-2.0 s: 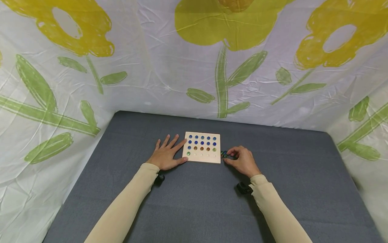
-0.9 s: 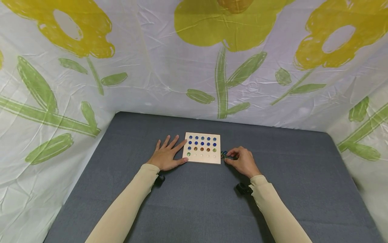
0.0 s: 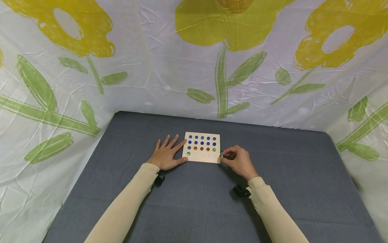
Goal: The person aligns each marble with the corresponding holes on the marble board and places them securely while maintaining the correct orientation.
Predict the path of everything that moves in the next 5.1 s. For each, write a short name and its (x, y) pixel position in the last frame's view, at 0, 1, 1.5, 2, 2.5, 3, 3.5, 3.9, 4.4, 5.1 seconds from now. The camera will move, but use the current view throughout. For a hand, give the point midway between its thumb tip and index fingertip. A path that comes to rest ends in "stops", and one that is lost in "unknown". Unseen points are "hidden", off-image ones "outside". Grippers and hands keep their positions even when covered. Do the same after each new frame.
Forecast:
green glass marble: (221, 156) (203, 155) (197, 155) stops
right hand: (217, 157) (199, 156) (194, 156) (192, 154) (192, 154) (192, 154) (193, 152) (197, 152) (205, 150) (216, 150)

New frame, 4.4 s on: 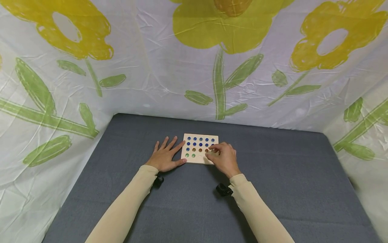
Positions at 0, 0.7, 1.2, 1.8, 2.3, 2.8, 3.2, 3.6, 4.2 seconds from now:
right hand: (204, 151) (214, 151) (218, 152) (217, 155) (217, 158) stops

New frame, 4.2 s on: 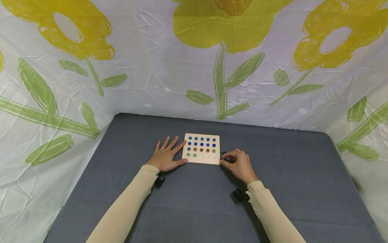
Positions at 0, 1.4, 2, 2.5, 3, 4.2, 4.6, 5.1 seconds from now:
red glass marble: (221, 159) (207, 155) (202, 155) stops
right hand: (217, 160) (202, 156) (199, 156) (197, 156) (197, 157) (206, 155) (211, 155) (219, 154)

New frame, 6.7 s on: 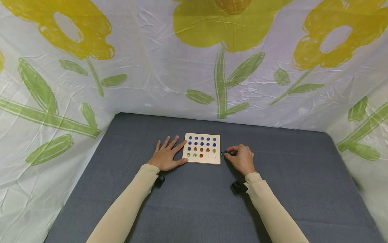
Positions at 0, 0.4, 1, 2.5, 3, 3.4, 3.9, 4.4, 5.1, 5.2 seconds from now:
blue glass marble: (226, 153) (226, 152) (222, 153) (209, 156) stops
right hand: (222, 153) (222, 153) (219, 153) (205, 156) (204, 156) (204, 157) (204, 156) (208, 155) (218, 153) (219, 153)

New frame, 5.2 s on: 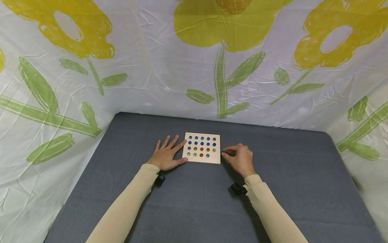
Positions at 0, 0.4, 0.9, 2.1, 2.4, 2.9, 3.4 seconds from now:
green glass marble: (222, 153) (222, 152) (222, 153) (221, 152) (218, 154) (215, 155) (214, 156)
right hand: (219, 153) (219, 153) (218, 153) (217, 153) (214, 155) (210, 156) (210, 157)

